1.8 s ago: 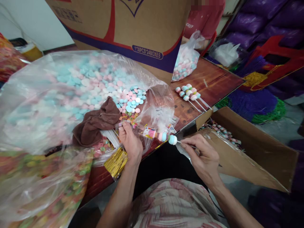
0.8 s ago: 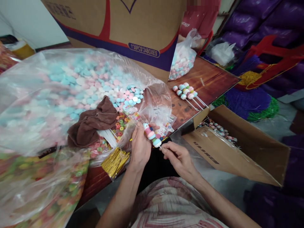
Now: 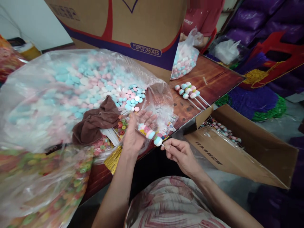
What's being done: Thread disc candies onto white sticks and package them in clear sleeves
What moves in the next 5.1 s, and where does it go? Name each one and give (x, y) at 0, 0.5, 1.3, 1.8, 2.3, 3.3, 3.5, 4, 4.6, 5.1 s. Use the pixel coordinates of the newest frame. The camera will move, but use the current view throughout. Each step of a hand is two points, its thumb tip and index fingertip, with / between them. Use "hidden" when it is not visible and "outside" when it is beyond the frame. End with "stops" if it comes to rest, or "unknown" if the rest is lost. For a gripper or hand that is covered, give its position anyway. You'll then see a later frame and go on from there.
pastel candy skewer: (151, 134) (152, 135) (149, 130) (144, 132) (145, 129) (133, 131) (112, 133) (115, 129) (118, 123) (117, 122)
clear printed sleeve: (146, 131) (148, 132) (148, 130) (143, 132) (145, 128) (131, 129) (110, 129) (114, 127) (118, 121) (117, 120)
gold twist tie: hidden hidden hidden hidden hidden hidden hidden hidden (132, 135) (137, 126)
left hand: (134, 109)/(145, 112) (142, 114)/(146, 121) (157, 120)/(157, 126) (148, 119)/(149, 122) (155, 124)/(158, 127) (139, 140)/(140, 141) (121, 141)/(120, 143) (122, 139)/(116, 145) (124, 133)/(119, 134) (123, 131)/(120, 135)
right hand: (164, 144)/(162, 149) (165, 144)/(164, 149) (160, 142)/(156, 145) (163, 151)/(164, 158) (159, 143)/(159, 150) (144, 144)/(144, 150) (138, 145)/(136, 152) (134, 133)/(133, 138) (136, 120)/(131, 121) (140, 122)/(132, 116)

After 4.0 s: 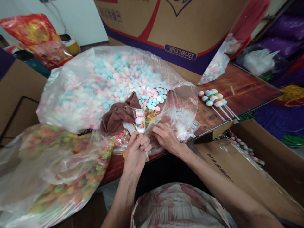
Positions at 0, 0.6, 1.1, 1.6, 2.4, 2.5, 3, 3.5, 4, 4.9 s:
pastel candy skewer: (141, 123) (145, 118) (145, 117) (146, 117) (154, 116) (157, 114) (161, 115) (167, 118) (169, 118) (188, 149)
clear printed sleeve: (140, 120) (145, 116) (145, 115) (146, 115) (154, 113) (157, 113) (161, 113) (167, 116) (169, 117) (188, 151)
gold twist tie: hidden (156, 131) (159, 124) (158, 124) (157, 126) (159, 126) (158, 124) (167, 131) (171, 131) (201, 126)
left hand: (146, 133)/(139, 138) (149, 128)/(143, 128) (150, 125)/(144, 129) (150, 125)/(145, 128) (159, 124)/(153, 127) (163, 125)/(156, 127) (163, 124)/(159, 130) (167, 127)/(163, 134) (171, 129)/(167, 132) (180, 125)/(184, 131)
right hand: (153, 130)/(152, 135) (159, 118)/(153, 118) (161, 120)/(154, 114) (163, 115)/(157, 116) (165, 121)/(170, 117) (163, 125)/(167, 122) (165, 127)/(164, 131) (169, 131)/(173, 136) (173, 131)/(170, 134) (197, 134)/(195, 139)

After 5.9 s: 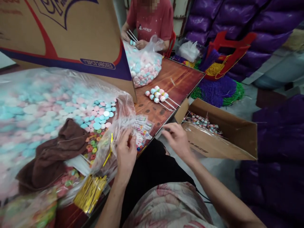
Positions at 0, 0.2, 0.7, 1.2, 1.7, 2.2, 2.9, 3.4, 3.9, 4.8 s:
pastel candy skewer: (157, 94) (157, 94) (157, 94) (157, 94) (157, 94) (157, 94) (157, 94) (157, 94) (144, 112) (132, 150)
clear printed sleeve: hidden hidden (141, 135) (131, 136) (125, 148) (123, 145) (123, 140) (127, 134) (119, 140) (119, 148)
left hand: (136, 137)/(136, 129) (136, 137)/(136, 132) (138, 136)/(137, 138) (130, 136)/(129, 135) (124, 146)/(123, 144) (119, 143)/(119, 142) (115, 136)/(115, 137) (110, 135)/(112, 135) (97, 138)/(101, 135) (91, 143)/(99, 139)
right hand: (164, 128)/(163, 125) (148, 129)/(149, 128) (149, 128)/(150, 126) (135, 139)/(137, 142) (127, 145)/(133, 149) (129, 140)/(137, 148) (138, 129)/(149, 138) (162, 102)/(164, 104) (157, 119)/(155, 121) (150, 150)/(148, 154)

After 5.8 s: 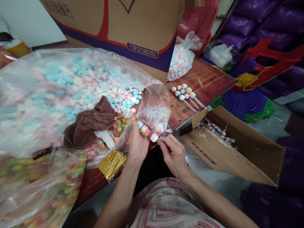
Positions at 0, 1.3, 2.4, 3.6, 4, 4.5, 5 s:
pastel candy skewer: (148, 132) (140, 122) (108, 132) (129, 124) (133, 122) (143, 120) (138, 120)
clear printed sleeve: (145, 130) (139, 120) (108, 129) (130, 121) (134, 120) (144, 118) (139, 118)
gold twist tie: hidden hidden (134, 138) (132, 134) (135, 135) (141, 135) (144, 135)
left hand: (137, 118)/(146, 122) (152, 128)/(157, 131) (119, 142)/(117, 149) (131, 136)/(128, 141) (133, 132)/(129, 138) (139, 131)/(141, 133) (141, 133)/(138, 135)
right hand: (160, 140)/(156, 143) (151, 141)/(153, 148) (137, 130)/(136, 134) (130, 135)/(135, 138) (135, 135)/(139, 137) (144, 133)/(147, 136) (145, 134)/(144, 136)

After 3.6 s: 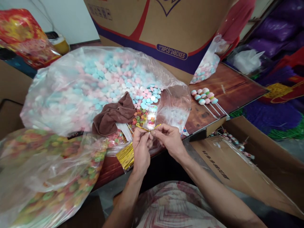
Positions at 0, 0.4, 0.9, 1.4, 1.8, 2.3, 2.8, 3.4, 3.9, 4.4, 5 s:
pastel candy skewer: (152, 119) (156, 118) (165, 118) (160, 117) (162, 116) (171, 128) (191, 127) hidden hidden hidden hidden
clear printed sleeve: (152, 117) (156, 116) (166, 116) (161, 115) (163, 114) (171, 127) (191, 124) hidden hidden hidden hidden
gold twist tie: (150, 129) (153, 131) (160, 132) (163, 133) (162, 131) (182, 131) (192, 143) hidden hidden hidden hidden
clear printed sleeve: hidden hidden hidden hidden hidden hidden hidden (175, 129) (175, 128) (177, 122) (171, 128)
left hand: (151, 131)/(147, 135) (153, 128)/(149, 133) (161, 127)/(161, 130) (161, 130)/(157, 132) (163, 130)/(160, 130) (167, 127)/(173, 137) (199, 140)/(197, 143) (166, 124)/(167, 120) (163, 124)/(159, 118) (176, 120)/(177, 122) (175, 125)/(171, 122)
right hand: (151, 130)/(155, 134) (156, 130)/(158, 133) (164, 130)/(167, 134) (166, 131)/(164, 133) (167, 133)/(160, 134) (181, 130)/(179, 136) (193, 151)/(191, 154) (190, 130)/(187, 131) (182, 123)/(180, 126) (185, 126)/(177, 126) (178, 128)/(177, 129)

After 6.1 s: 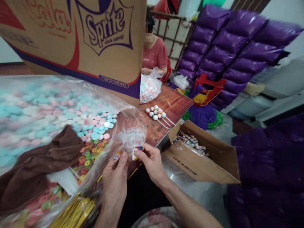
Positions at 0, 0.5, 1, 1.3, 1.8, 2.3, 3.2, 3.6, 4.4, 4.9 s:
pastel candy skewer: (160, 111) (160, 111) (160, 111) (160, 111) (153, 125) (150, 143) (143, 153) (139, 155) (129, 152) (126, 154)
clear printed sleeve: (127, 154) (123, 154) (132, 147) (130, 147) (126, 147) (127, 149) (131, 153) (131, 154) (128, 151) (125, 153)
left hand: (128, 150)/(125, 149) (127, 148)/(123, 149) (119, 143)/(119, 145) (114, 145)/(116, 147) (110, 148)/(112, 148) unknown
right hand: (135, 150)/(138, 156) (139, 147)/(144, 156) (154, 132)/(155, 142) (169, 119)/(169, 119) (168, 133)/(166, 134) (170, 148)/(167, 149) (163, 154)/(160, 156) (160, 157)/(156, 159) (142, 164)/(141, 170) (139, 163)/(140, 170)

